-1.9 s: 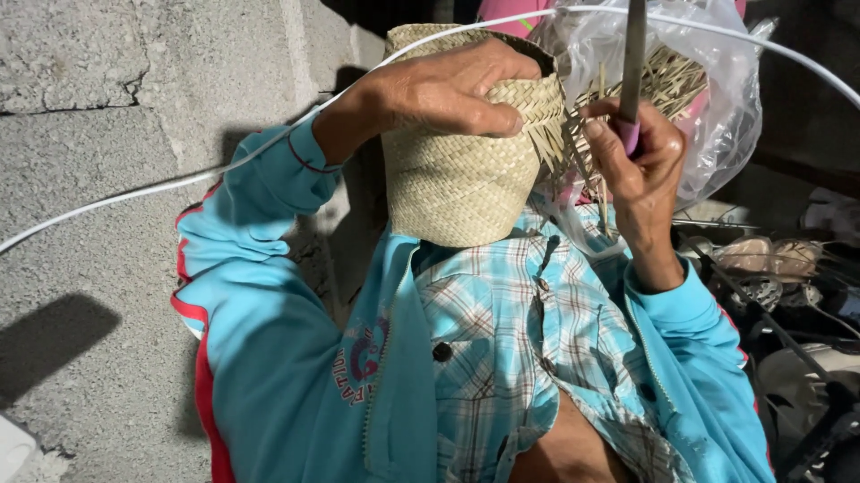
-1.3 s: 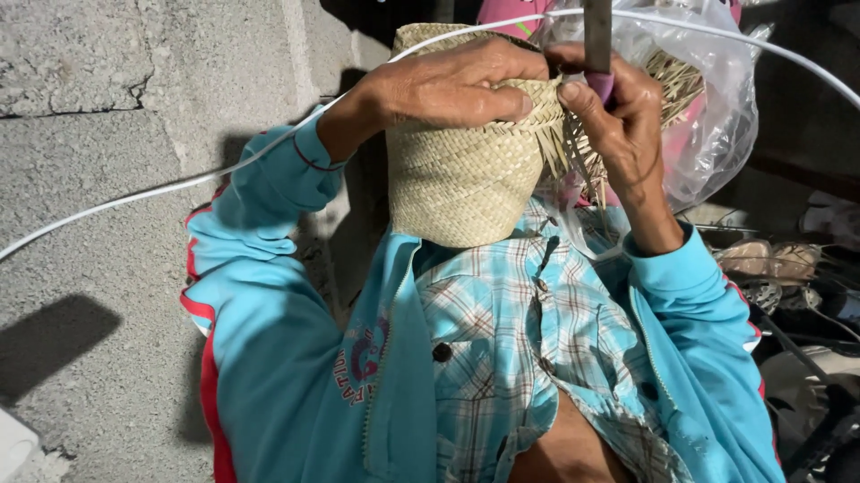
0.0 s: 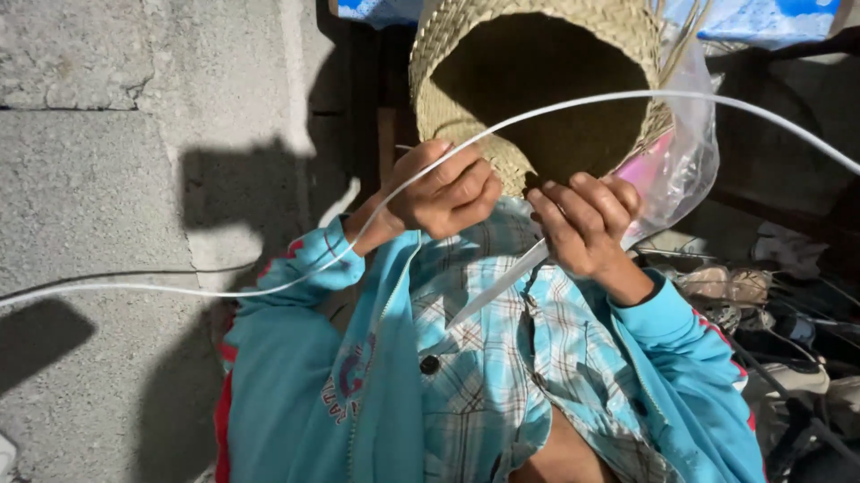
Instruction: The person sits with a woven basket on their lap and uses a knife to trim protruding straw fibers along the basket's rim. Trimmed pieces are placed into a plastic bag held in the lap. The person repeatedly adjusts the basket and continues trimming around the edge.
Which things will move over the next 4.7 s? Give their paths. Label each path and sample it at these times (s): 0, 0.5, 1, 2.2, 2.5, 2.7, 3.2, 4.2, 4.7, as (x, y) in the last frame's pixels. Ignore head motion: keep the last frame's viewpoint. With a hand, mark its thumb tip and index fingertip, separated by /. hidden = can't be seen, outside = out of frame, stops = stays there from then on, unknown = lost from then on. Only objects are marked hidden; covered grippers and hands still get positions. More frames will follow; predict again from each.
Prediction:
woven straw basket: (535, 87) (566, 54) (506, 58) (502, 55) (504, 52) (498, 56) (506, 76) (521, 74) (520, 57)
knife with purple handle: (517, 272) (526, 226) (678, 109) (648, 94) (615, 98) (602, 107) (622, 137) (577, 121) (623, 50)
left hand: (499, 182)/(495, 179) (533, 143)/(542, 144) (572, 153)/(546, 90) (530, 135)/(528, 109) (537, 130)/(532, 102) (572, 118)/(550, 97) (554, 120)/(555, 128) (559, 122)/(555, 133) (592, 40)/(584, 46)
right hand: (528, 213)/(530, 195) (557, 196)/(553, 164) (607, 128)/(606, 132) (599, 135)/(598, 118) (582, 129)/(590, 118) (576, 144)/(578, 130) (612, 184)/(611, 153) (606, 169)/(605, 128) (619, 85)/(629, 83)

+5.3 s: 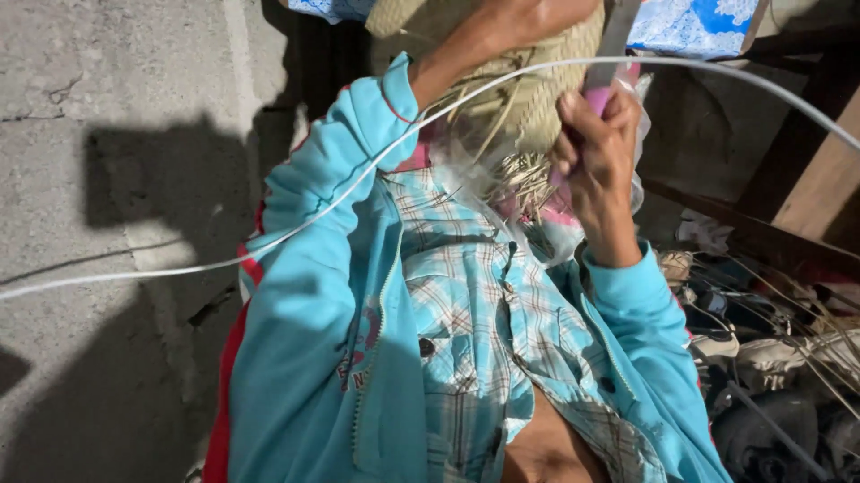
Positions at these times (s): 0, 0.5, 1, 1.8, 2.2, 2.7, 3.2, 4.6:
woven straw basket: (490, 67) (476, 146) (480, 146) (481, 145) (478, 146) (479, 145) (474, 142) (472, 144)
knife with purple handle: (611, 56) (593, 173) (544, 167) (521, 161) (529, 162) (530, 171) (512, 175) (515, 182)
bunch of trimmed straw fibers: hidden (511, 166) (509, 172) (507, 174) (506, 176) (506, 186) (503, 185) (498, 198)
left hand: (622, 27)/(595, 13) (520, 164)/(528, 169) (528, 174)/(521, 174) (513, 164)/(520, 168) (516, 177)/(507, 178) (508, 182)/(514, 181) (505, 172)/(510, 180) (499, 192)/(508, 189)
right hand: (559, 94)/(584, 121) (593, 222)/(585, 189) (561, 226)/(563, 181) (561, 212)/(552, 163) (577, 224)/(558, 174) (576, 230)/(559, 183) (556, 222)/(540, 176) (563, 243)/(550, 193)

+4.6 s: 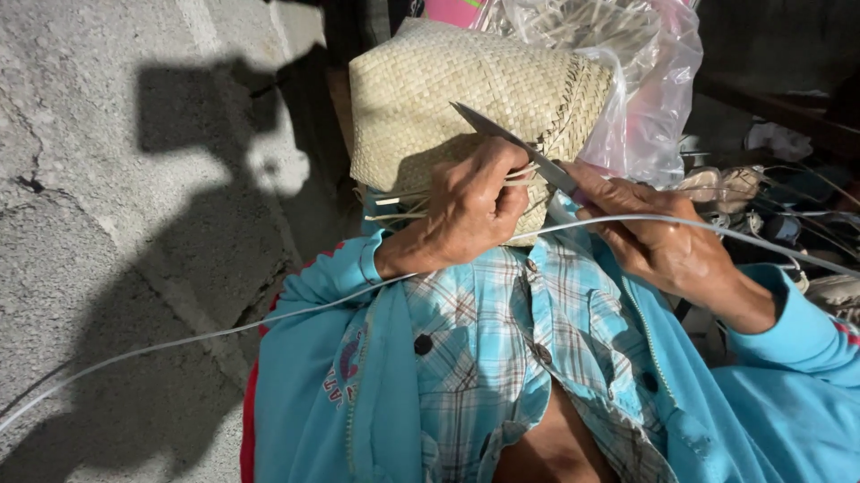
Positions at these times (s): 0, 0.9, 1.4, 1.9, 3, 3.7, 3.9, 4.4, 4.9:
knife with purple handle: (531, 157) (529, 162) (527, 161) (518, 148) (524, 153) (510, 164) (516, 161) (512, 166) (516, 169)
bunch of trimmed straw fibers: (511, 180) (501, 187) (503, 192) (489, 185) (506, 183) (519, 207) (505, 187) (500, 194) (499, 193)
left hand: (512, 172)/(521, 170) (509, 177)/(507, 175) (508, 175)/(515, 175) (475, 161)/(482, 159) (493, 184)/(500, 171) (518, 186)/(517, 198) (495, 177)/(507, 170) (495, 193)/(494, 185) (495, 188)/(501, 179)
right hand: (592, 228)/(575, 168) (587, 225)/(568, 178) (587, 227)/(567, 171) (568, 201)/(548, 152) (578, 218)/(568, 200) (564, 223)/(548, 207) (566, 215)/(550, 185) (571, 229)/(554, 184) (570, 236)/(556, 190)

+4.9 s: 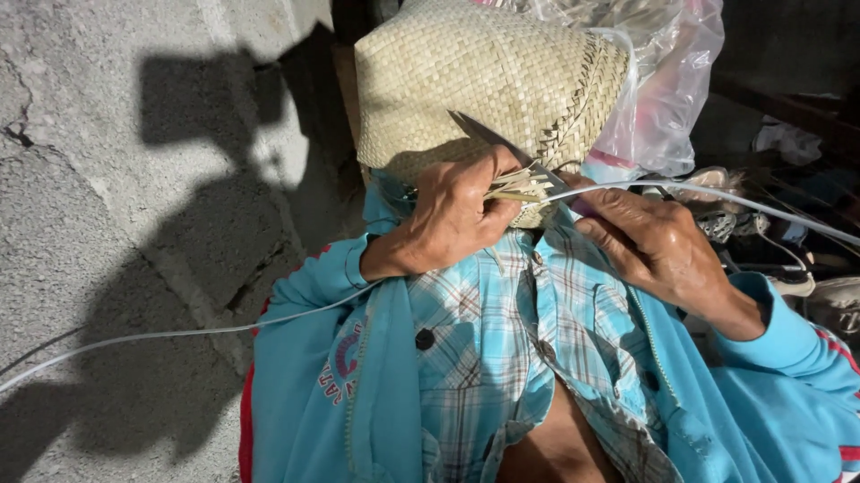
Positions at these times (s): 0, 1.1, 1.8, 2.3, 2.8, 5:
knife with purple handle: (529, 164) (497, 170) (523, 167) (526, 172) (525, 175) hidden
clear plastic bag of straw scraps: (654, 67) (654, 67) (654, 67) (654, 67) (654, 67) (630, 84)
bunch of trimmed straw fibers: (511, 188) (535, 200) (512, 190) (510, 194) (511, 197) (503, 98)
left hand: (506, 182)/(513, 173) (524, 201)/(543, 182) (504, 190)/(506, 181) (502, 198)/(508, 181) (502, 199)/(508, 182) (526, 81)/(542, 80)
right hand: (584, 234)/(571, 185) (553, 221)/(541, 208) (578, 233)/(567, 205) (582, 243)/(572, 193) (574, 249)/(569, 198) (766, 38)/outside

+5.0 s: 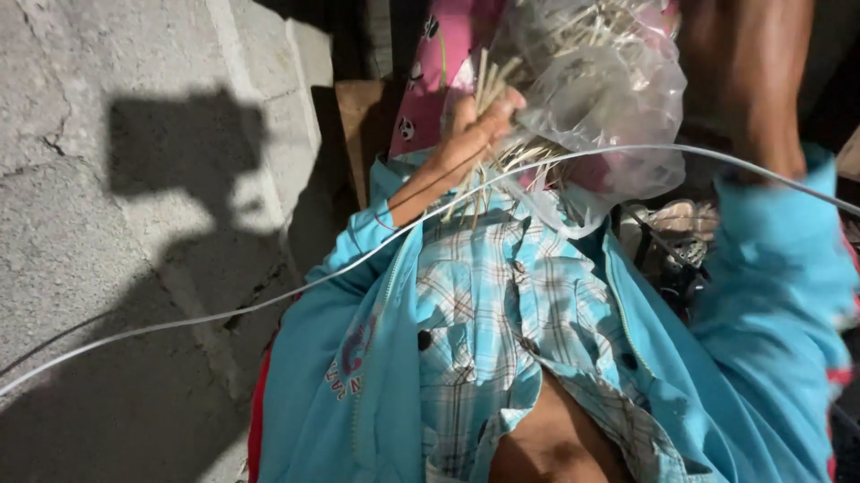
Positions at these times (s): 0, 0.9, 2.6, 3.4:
knife with purple handle: hidden outside outside (673, 45)
clear plastic bag of straw scraps: (591, 101) (570, 82) (534, 109) (534, 109)
bunch of trimmed straw fibers: (484, 121) (578, 88) hidden hidden
left hand: (503, 105)/(517, 104) (601, 109)/(615, 92) outside (597, 46)/(603, 34)
right hand: (705, 60)/(675, 25) outside outside (609, 86)/(597, 129)

